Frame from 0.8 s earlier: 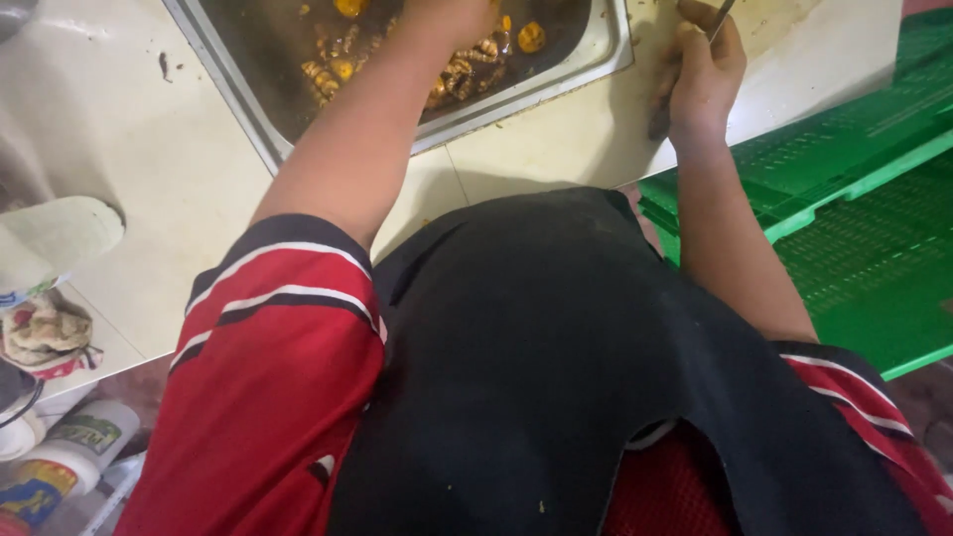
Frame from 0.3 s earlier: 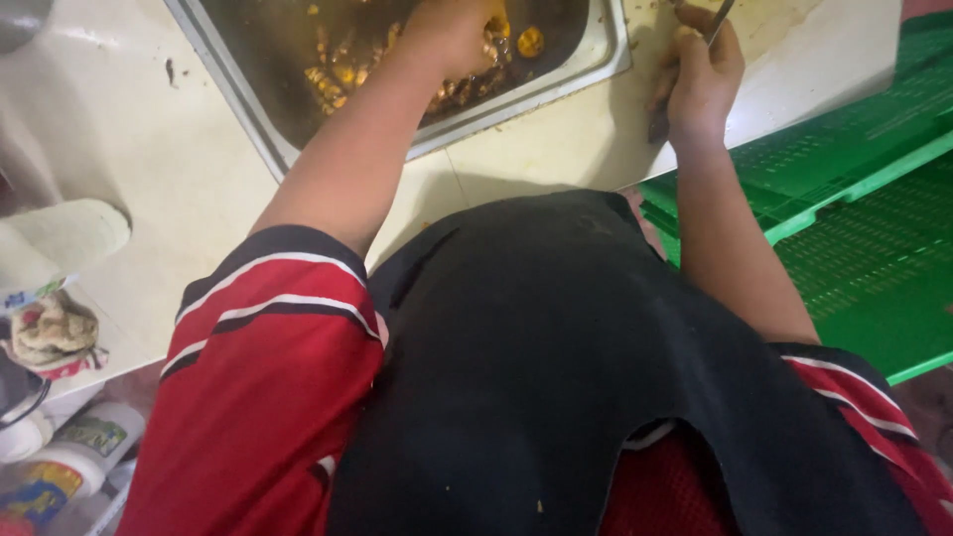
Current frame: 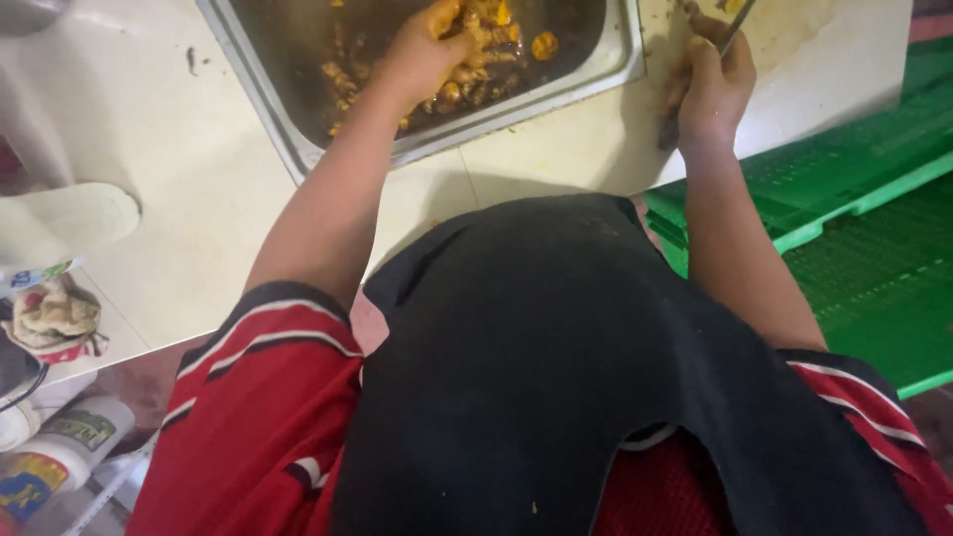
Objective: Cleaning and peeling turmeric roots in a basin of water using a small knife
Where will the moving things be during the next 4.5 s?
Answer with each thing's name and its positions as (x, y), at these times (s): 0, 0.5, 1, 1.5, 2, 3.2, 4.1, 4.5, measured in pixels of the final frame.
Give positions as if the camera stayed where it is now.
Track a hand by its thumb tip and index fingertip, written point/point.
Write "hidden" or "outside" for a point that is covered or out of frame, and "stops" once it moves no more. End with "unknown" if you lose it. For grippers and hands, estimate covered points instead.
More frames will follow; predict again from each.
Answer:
small dark-handled knife: (709, 71) (671, 73) (528, 90) (530, 96) (542, 97) (530, 95) (672, 66) (545, 93)
ridged turmeric root: (474, 33) (453, 40) (504, 31) (504, 47) (507, 56) (506, 67) (486, 75) (495, 70)
left hand: (478, 39)/(478, 10) (434, 20)/(470, 12) (489, 26)/(512, 4) (493, 42)/(513, 17) (489, 56)/(511, 25) (501, 83)/(519, 66) (502, 95)/(499, 62) (518, 84)/(497, 48)
right hand: (701, 49)/(692, 24) (706, 21)/outside (536, 111)/(524, 35) (537, 121)/(522, 56) (551, 114)/(535, 59) (533, 120)/(534, 36) (672, 18)/(659, 18) (557, 111)/(555, 26)

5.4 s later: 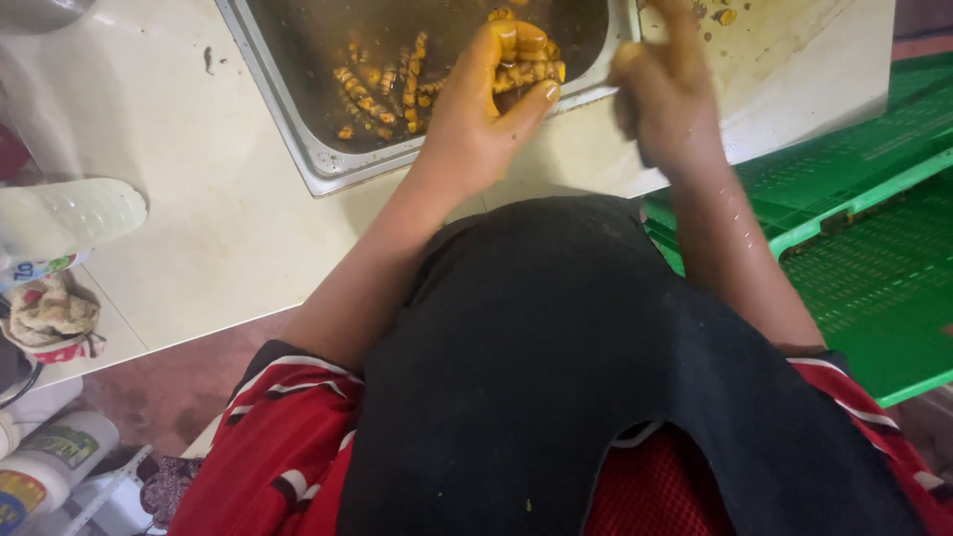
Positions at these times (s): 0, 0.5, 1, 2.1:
small dark-handled knife: (634, 95) (570, 83) (560, 83) (682, 77)
left hand: (551, 89)/(540, 50) (535, 80)/(527, 50) (536, 84)/(525, 66) (376, 33)/(372, 41)
right hand: (629, 61)/(632, 11) (581, 100)/(581, 29) (569, 111)/(561, 43) (677, 32)/(681, 6)

